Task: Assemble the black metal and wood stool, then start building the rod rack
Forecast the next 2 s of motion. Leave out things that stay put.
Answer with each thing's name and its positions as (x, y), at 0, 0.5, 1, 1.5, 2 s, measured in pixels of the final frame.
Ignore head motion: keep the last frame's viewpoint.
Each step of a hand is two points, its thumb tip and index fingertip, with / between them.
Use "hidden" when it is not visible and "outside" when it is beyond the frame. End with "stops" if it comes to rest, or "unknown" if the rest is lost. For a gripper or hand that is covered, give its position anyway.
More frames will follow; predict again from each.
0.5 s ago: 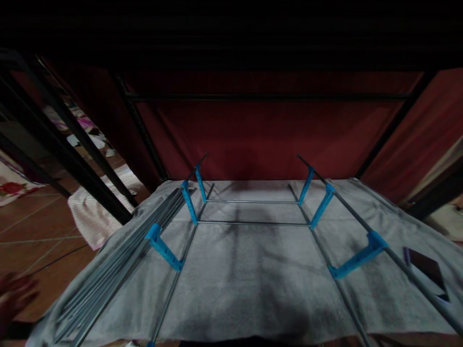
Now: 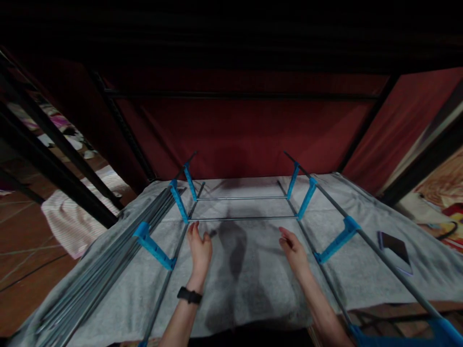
left hand: (204, 235)/(197, 222) (189, 224)/(185, 218) (189, 224)/(186, 222) stops
right hand: (286, 238)/(287, 227) (296, 219)/(300, 216) (295, 218)/(298, 219) stops

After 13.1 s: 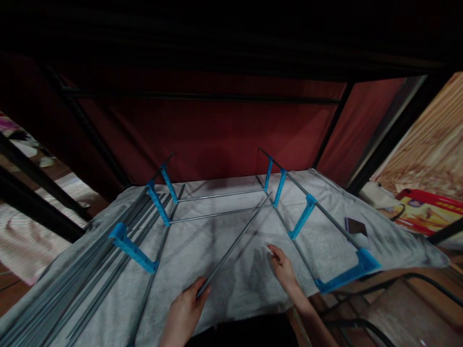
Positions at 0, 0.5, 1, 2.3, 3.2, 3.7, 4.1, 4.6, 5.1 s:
gray metal rod: (230, 251) (205, 224) (204, 227) (210, 233) (219, 216) (216, 217) (213, 218) (211, 223) (205, 220)
left hand: (207, 290)/(210, 285) (189, 249)/(190, 248) (191, 249)/(192, 243) (204, 243)/(206, 232) (217, 220)/(217, 219) (214, 221)/(214, 220) (213, 221)/(213, 219) (211, 228)/(209, 226) (204, 228)/(202, 225)
right hand: (272, 257)/(268, 248) (290, 252)/(285, 240) (281, 256)/(277, 246) stops

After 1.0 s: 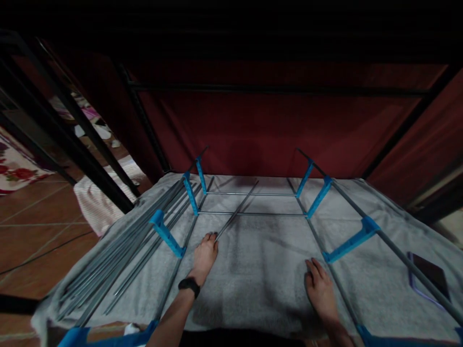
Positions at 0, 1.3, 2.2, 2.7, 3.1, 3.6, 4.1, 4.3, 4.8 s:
gray metal rod: (229, 223) (233, 231) (244, 215) (242, 215) (238, 215) (236, 221) (231, 217) stops
left hand: (215, 242)/(216, 236) (228, 239)/(230, 228) (242, 219)/(242, 218) (239, 219)/(239, 218) (238, 218)/(238, 216) (235, 226)/(233, 223) (229, 224)/(227, 221) (227, 223)/(224, 218) (222, 262)/(224, 255)
right hand: (310, 276)/(306, 263) (310, 275)/(307, 262) (309, 273)/(305, 260) (309, 272)/(304, 259) (309, 272)/(304, 258) (308, 272)/(304, 259) (309, 273)/(304, 259) (309, 273)/(305, 259) (318, 267)/(316, 255)

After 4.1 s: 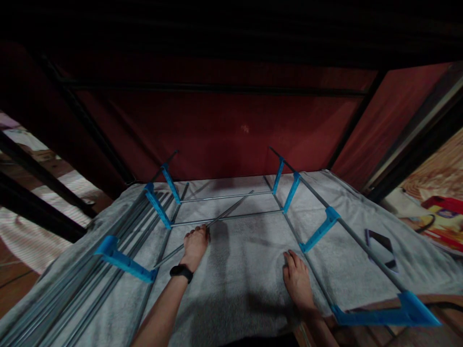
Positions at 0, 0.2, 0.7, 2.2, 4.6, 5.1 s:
metal rack frame with blue connectors: (229, 218) (229, 218) (229, 218) (228, 227) (230, 244) (230, 244)
gray metal rod: (208, 226) (207, 225) (209, 226) (206, 240) hidden hidden
left hand: (206, 234)/(204, 230) (204, 233)/(201, 228) (199, 278)/(202, 270) (142, 296)/(143, 293) unknown
right hand: (289, 267)/(284, 255) (289, 268)/(284, 255) (296, 261)/(294, 249) (297, 253)/(297, 254) (262, 272)/(258, 259) (267, 245)/(266, 241)

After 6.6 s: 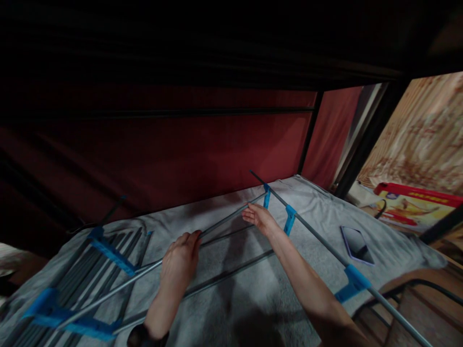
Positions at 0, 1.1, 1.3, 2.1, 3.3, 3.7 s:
metal rack frame with blue connectors: (217, 279) (223, 275) (224, 274) (224, 274) (222, 279) (212, 289)
gray metal rod: (192, 238) (181, 227) (180, 228) (178, 221) (187, 218) (191, 219)
left hand: (197, 240)/(199, 232) (192, 227)/(195, 220) (192, 227)/(195, 220) (189, 222)/(193, 214) (188, 224)/(196, 215) (181, 226)/(195, 214)
right hand: (247, 204)/(248, 207) (265, 197)/(263, 190) (264, 197)/(263, 190) (265, 197)/(262, 192) (266, 202)/(263, 197) (253, 223)/(256, 206)

